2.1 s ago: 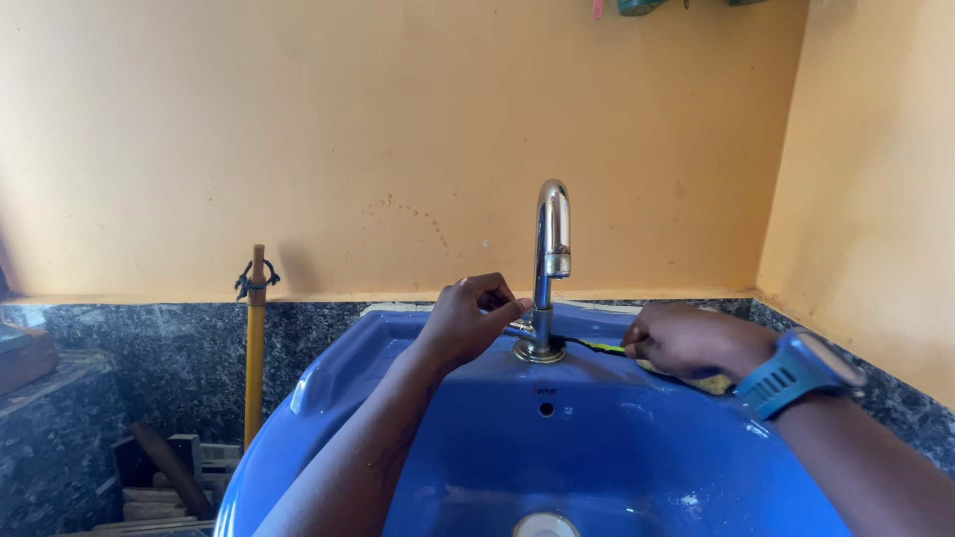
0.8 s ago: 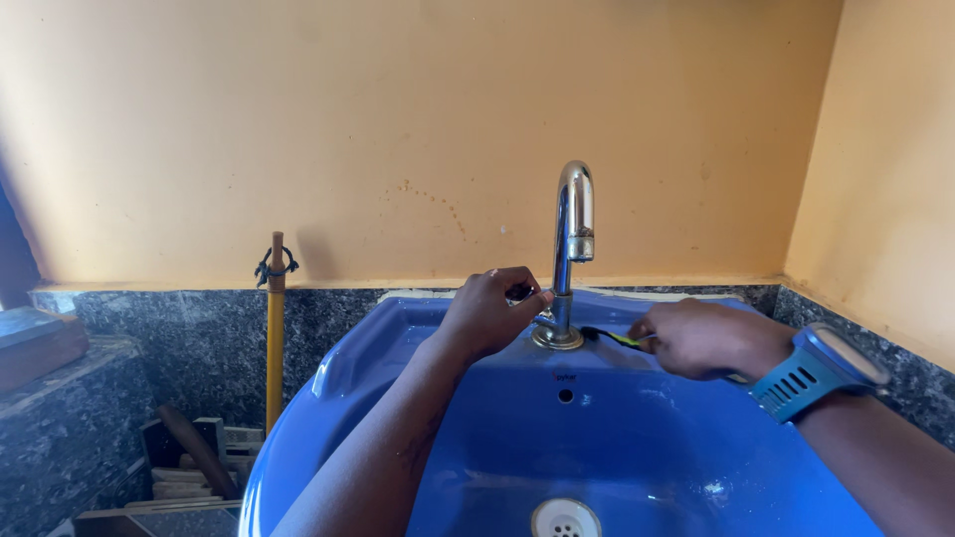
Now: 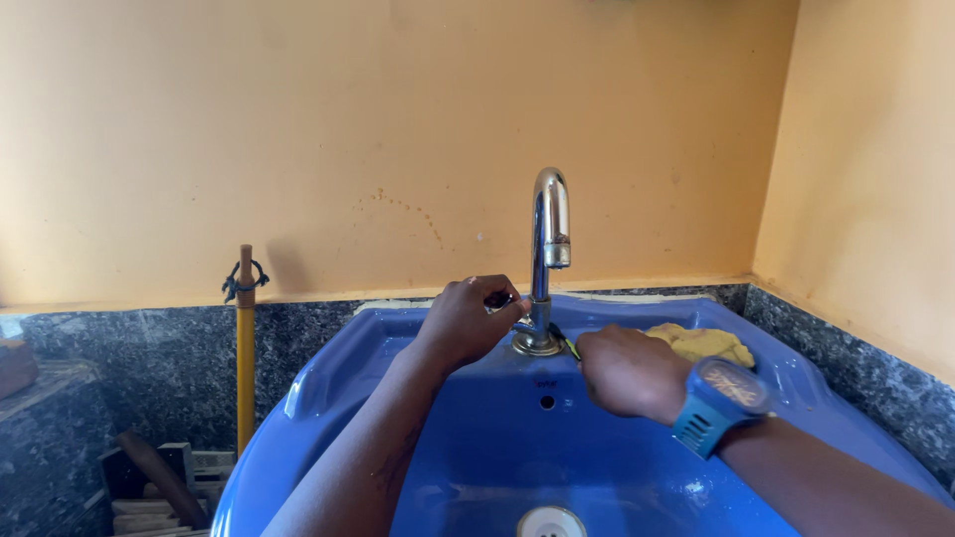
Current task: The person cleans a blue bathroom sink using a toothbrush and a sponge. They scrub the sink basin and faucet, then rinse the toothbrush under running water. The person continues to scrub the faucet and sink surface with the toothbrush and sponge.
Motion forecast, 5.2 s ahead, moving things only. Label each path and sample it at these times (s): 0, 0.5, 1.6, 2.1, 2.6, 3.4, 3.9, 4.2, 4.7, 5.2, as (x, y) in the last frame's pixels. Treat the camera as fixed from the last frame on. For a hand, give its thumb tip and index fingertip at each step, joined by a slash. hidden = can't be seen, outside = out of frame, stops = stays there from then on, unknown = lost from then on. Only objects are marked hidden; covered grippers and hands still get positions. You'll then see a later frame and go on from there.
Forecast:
right hand: (584, 368)/(595, 366) (596, 370)/(602, 370) (593, 366)/(600, 362) (596, 363)/(609, 371) (613, 365)/(613, 366) (607, 370)/(611, 371) (592, 371)/(604, 370) (596, 376)/(605, 377) (598, 363)/(596, 356) (578, 358)/(581, 348)

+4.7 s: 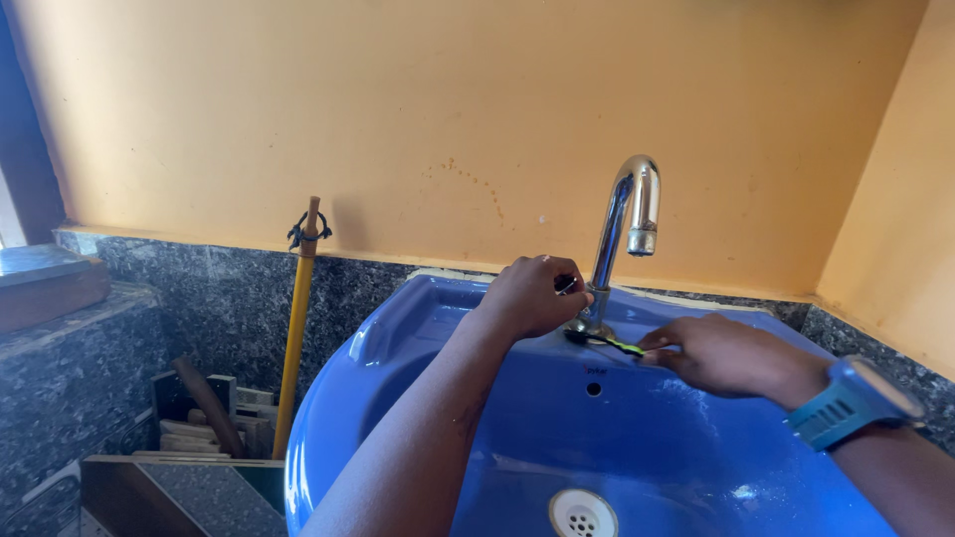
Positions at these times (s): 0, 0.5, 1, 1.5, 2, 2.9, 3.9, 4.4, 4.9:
green and black toothbrush: (630, 348) (611, 339) (605, 351) (619, 341) (614, 347) (637, 354) (608, 347) (595, 343) (590, 343)
right hand: (648, 358)/(644, 351) (628, 350)/(630, 341) (618, 362)/(616, 356) (637, 354)/(636, 348) (629, 357)/(626, 353) (652, 361)/(629, 347) (629, 355)/(616, 344) (617, 348)/(609, 339) (601, 349)/(611, 340)

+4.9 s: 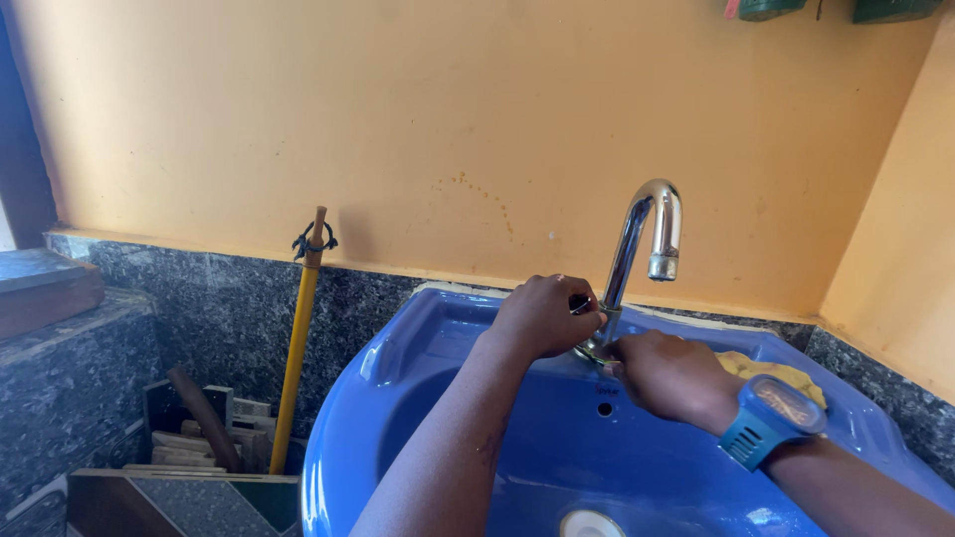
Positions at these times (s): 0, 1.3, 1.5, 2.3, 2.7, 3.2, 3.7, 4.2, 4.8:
green and black toothbrush: (600, 361) (615, 364) (618, 362) (622, 363) (621, 363) (608, 368) (620, 363) (615, 363) (605, 367)
right hand: (611, 368)/(621, 358) (634, 378)/(631, 371) (638, 377)/(628, 362) (641, 377)/(630, 355) (645, 375)/(628, 355) (628, 378)/(619, 361) (642, 372)/(633, 358) (642, 373)/(628, 360) (634, 376)/(619, 362)

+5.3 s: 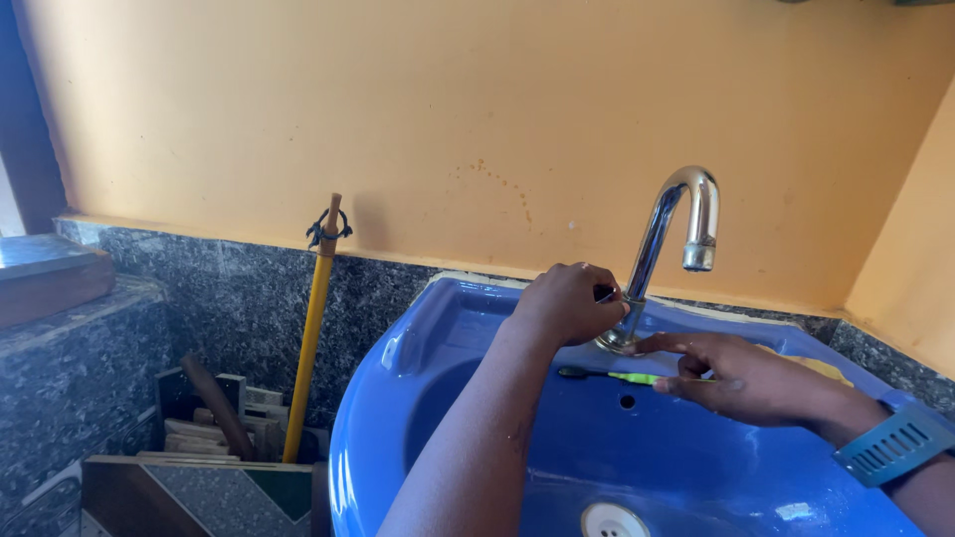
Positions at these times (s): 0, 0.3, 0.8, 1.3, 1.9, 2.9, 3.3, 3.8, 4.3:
green and black toothbrush: (639, 377) (642, 365) (629, 369) (632, 373) (606, 366) (590, 353) (581, 362) (572, 364) (581, 356)
left hand: (622, 313)/(611, 301) (619, 314)/(609, 303) (615, 313)/(605, 302) (615, 315)/(608, 304) (615, 297)/(601, 303) (617, 284)/(605, 304) stops
right hand: (652, 388)/(634, 350) (666, 381)/(633, 352) (646, 386)/(623, 359) (650, 387)/(631, 364) (615, 375)/(612, 356) (616, 381)/(608, 374) (594, 371)/(598, 378) (588, 386)/(575, 366) (598, 381)/(582, 357)

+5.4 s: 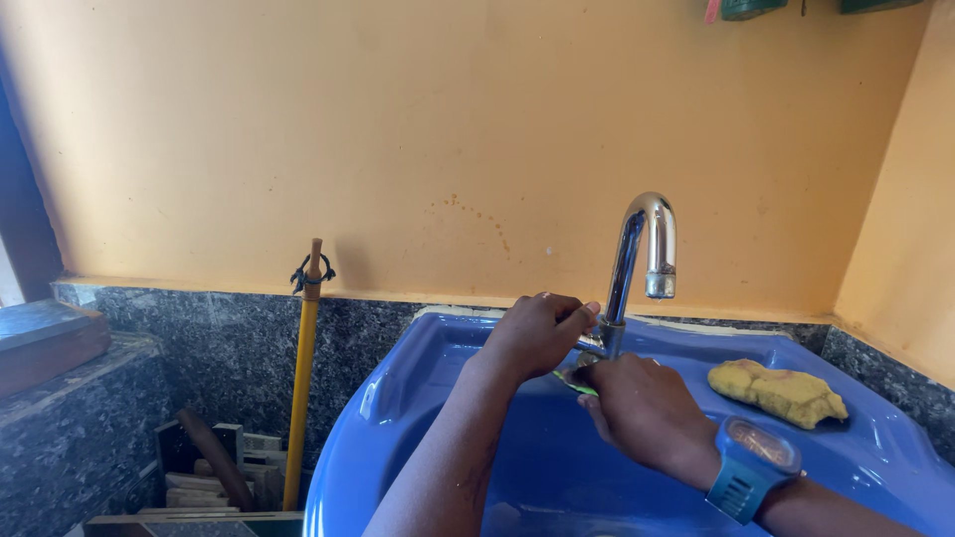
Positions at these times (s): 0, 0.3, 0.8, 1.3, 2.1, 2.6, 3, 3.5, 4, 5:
green and black toothbrush: (580, 386) (601, 372) (593, 372) (563, 393) (648, 378) (674, 374) (646, 383) (654, 380) (659, 427) (567, 372)
left hand: (596, 308)/(584, 320) (593, 307)/(583, 323) (593, 305)/(582, 320) (594, 306)/(585, 322) (599, 322)/(584, 322) (600, 320)/(583, 323) (600, 322)/(585, 322) (604, 313)/(580, 295) (657, 384)/(640, 409) (558, 379)/(536, 380)
right hand: (585, 398)/(572, 377) (613, 381)/(601, 361) (595, 381)/(598, 367) (575, 398)/(563, 392) (662, 391)/(648, 378) (692, 385)/(661, 366) (673, 399)/(639, 365) (673, 389)/(678, 384) (652, 414)/(632, 404) (683, 386)/(673, 375)

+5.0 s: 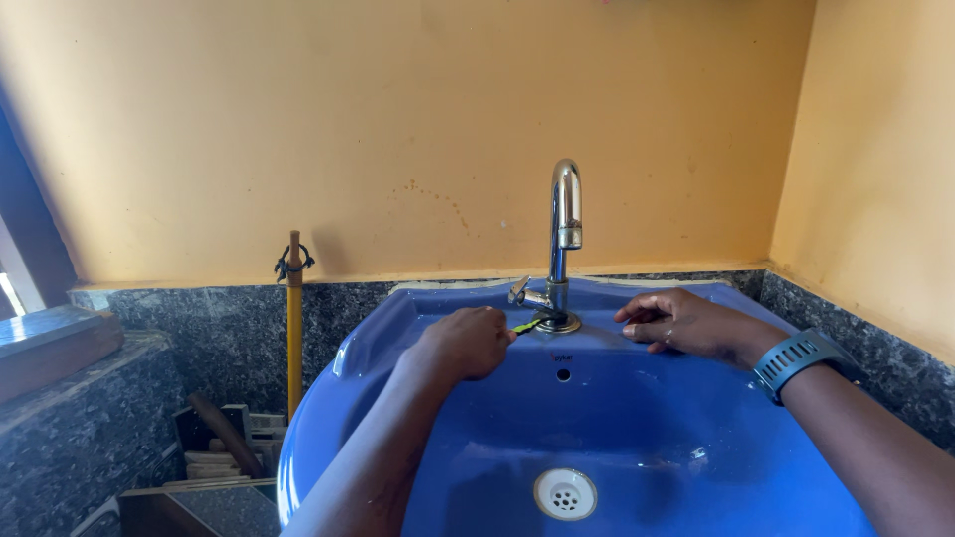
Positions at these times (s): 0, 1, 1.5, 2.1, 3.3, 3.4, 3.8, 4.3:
green and black toothbrush: (521, 328) (516, 329) (521, 318) (524, 315) (507, 300) (491, 303) (499, 300) (536, 317)
left hand: (512, 334)/(496, 338) (493, 345)/(490, 330) (502, 365)/(500, 350) (513, 368)/(513, 351) (497, 313)/(488, 308) (484, 312)/(479, 302) (491, 309)/(479, 309) (541, 375)/(532, 370)

